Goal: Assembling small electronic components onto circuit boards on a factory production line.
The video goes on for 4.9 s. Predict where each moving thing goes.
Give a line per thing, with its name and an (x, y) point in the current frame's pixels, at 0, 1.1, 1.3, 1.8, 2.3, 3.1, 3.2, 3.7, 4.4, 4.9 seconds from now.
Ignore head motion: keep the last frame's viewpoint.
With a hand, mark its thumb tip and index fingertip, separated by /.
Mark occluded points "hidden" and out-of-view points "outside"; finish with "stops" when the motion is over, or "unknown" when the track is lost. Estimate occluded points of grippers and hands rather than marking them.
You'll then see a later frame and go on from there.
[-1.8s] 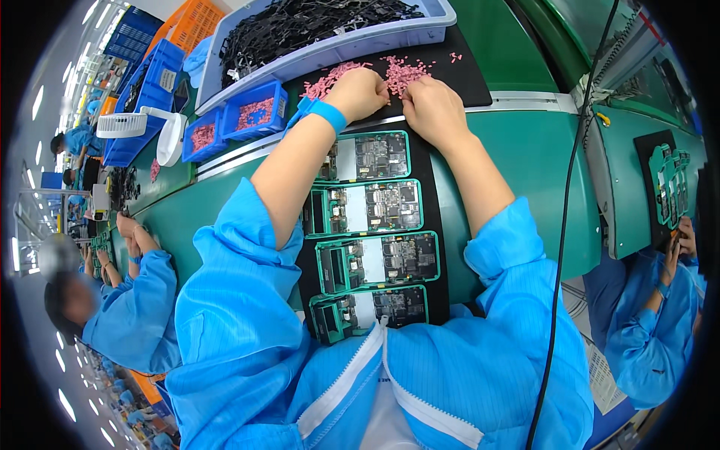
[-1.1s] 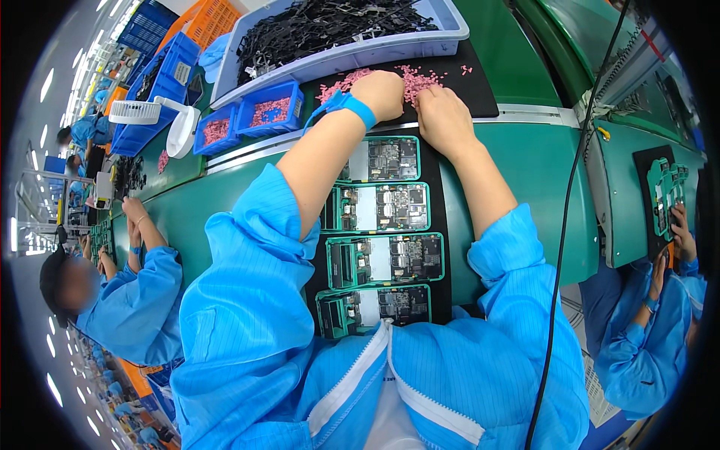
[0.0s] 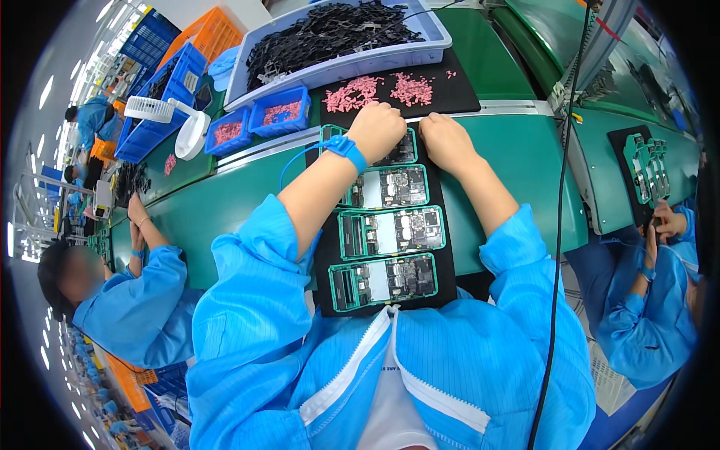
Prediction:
left hand: (386, 134)/(389, 132) (390, 138)/(390, 138) (393, 125)/(393, 123) (399, 112)/(397, 108) (396, 113)/(395, 110) (412, 178)/(409, 175) (414, 203)/(412, 201) (416, 205)/(412, 206) (415, 213)/(418, 210) (417, 215)/(414, 213)
right hand: (430, 137)/(427, 133) (419, 172)/(419, 171) (421, 178)/(418, 176) (426, 107)/(430, 105) (433, 114)/(435, 113) (439, 172)/(441, 172) (439, 171)/(441, 171) (441, 170)/(440, 169) (425, 256)/(426, 253) (433, 273)/(423, 260)

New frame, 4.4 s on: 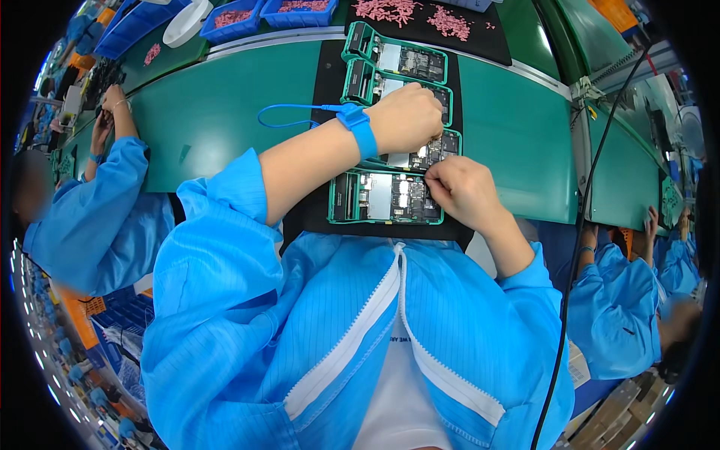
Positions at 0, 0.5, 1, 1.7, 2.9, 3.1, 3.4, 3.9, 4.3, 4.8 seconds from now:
left hand: (429, 137)/(431, 135) (431, 139)/(426, 137) (402, 31)/(393, 24) (395, 28)/(385, 29) (409, 70)/(412, 69) (408, 71)/(414, 69) (413, 75)/(416, 75) (411, 71)/(419, 70) stops
right hand: (433, 183)/(436, 179) (438, 203)/(429, 186) (440, 189)/(433, 183) (408, 31)/(411, 29) (456, 99)/(457, 99) (458, 99)/(459, 99) (449, 108)/(451, 107) (437, 109)/(437, 110) (443, 114)/(435, 112) (458, 124)/(435, 113)

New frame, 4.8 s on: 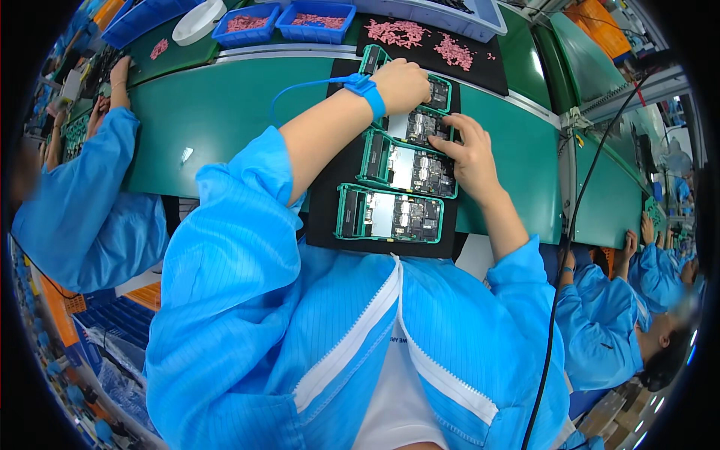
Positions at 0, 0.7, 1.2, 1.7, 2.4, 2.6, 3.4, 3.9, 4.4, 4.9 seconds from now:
black tray with four green circuit board housings: (396, 152) (400, 148) (440, 154) (546, 180) (615, 255) stops
left hand: (414, 98)/(425, 99) (323, 65)/(321, 60) (298, 69)/(297, 67) (309, 69)/(307, 63) (368, 54)/(376, 32) (298, 158)/(405, 20) outside/(620, 427) outside unknown
right hand: (456, 151)/(436, 139) (450, 90)/(456, 105) (519, 145)/(525, 143) (589, 221)/(591, 227) (421, 99)/(449, 79) (379, 94)/(396, 75) (314, 147)/(324, 135) (385, 98)/(398, 89) stops

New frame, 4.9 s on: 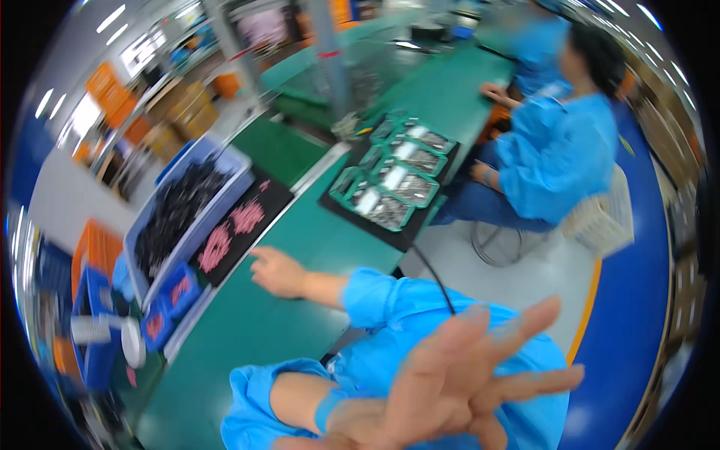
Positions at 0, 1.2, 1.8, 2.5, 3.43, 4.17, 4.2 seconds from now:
left hand: outside/(485, 283) (271, 218)/(270, 217) (263, 269)/(262, 272) (278, 291)/(278, 292) (279, 270)/(278, 271) (270, 277)/(269, 278) (267, 279)/(266, 280)
right hand: (264, 275)/(267, 267) (292, 207)/(287, 204) (292, 208)/(290, 207) (299, 202)/(298, 200) (306, 219)/(303, 210) (283, 245)/(285, 243) (280, 255)/(282, 254)

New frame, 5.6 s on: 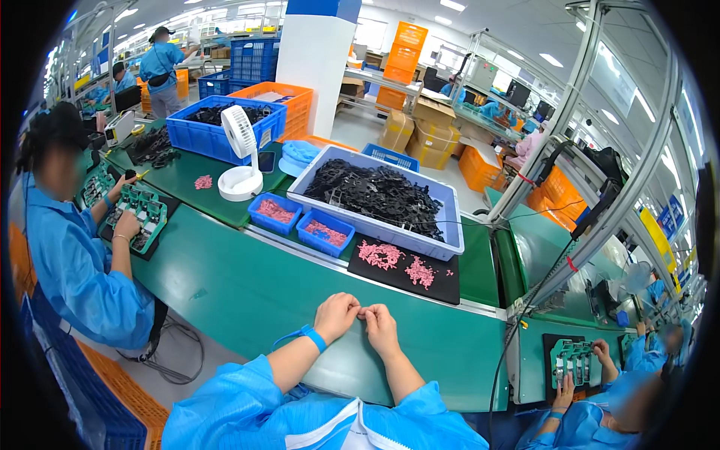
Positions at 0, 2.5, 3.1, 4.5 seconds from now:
right hand: (368, 310)/(366, 311) (407, 299)/(405, 300) (393, 303)/(392, 305) (395, 309)/(393, 312)

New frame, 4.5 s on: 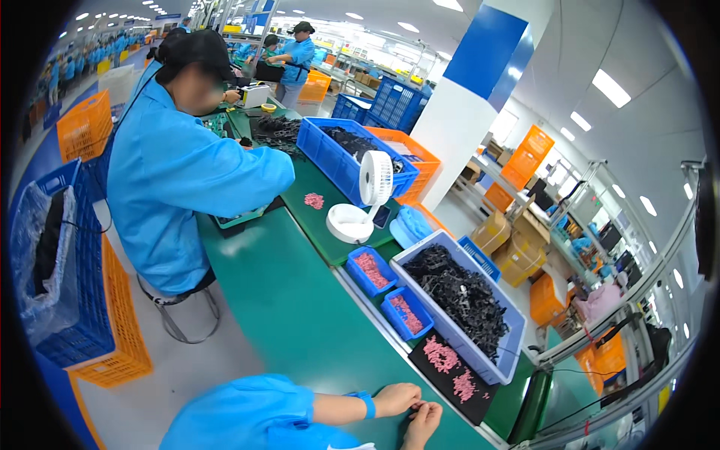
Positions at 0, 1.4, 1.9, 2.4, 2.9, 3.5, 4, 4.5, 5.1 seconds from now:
black tray with four green circuit board housings: (240, 208) (240, 208) (240, 208) (240, 208) (240, 208) (240, 208) (240, 208) (273, 274) (328, 373)
left hand: (419, 399)/(415, 399) (406, 382)/(404, 381) (411, 373)/(409, 373) (411, 380)/(409, 377) (413, 387)/(411, 385) (371, 370)/(370, 370) (270, 226)/(266, 226) (270, 237)/(264, 238) (255, 341)/(253, 343)
right hand: (427, 404)/(423, 405) (416, 386)/(415, 385) (420, 379)/(421, 378) (420, 383)/(421, 383) (419, 389)/(419, 390) (430, 399)/(426, 400) (373, 394)/(372, 395) (281, 359)/(279, 359) (396, 384)/(393, 383)

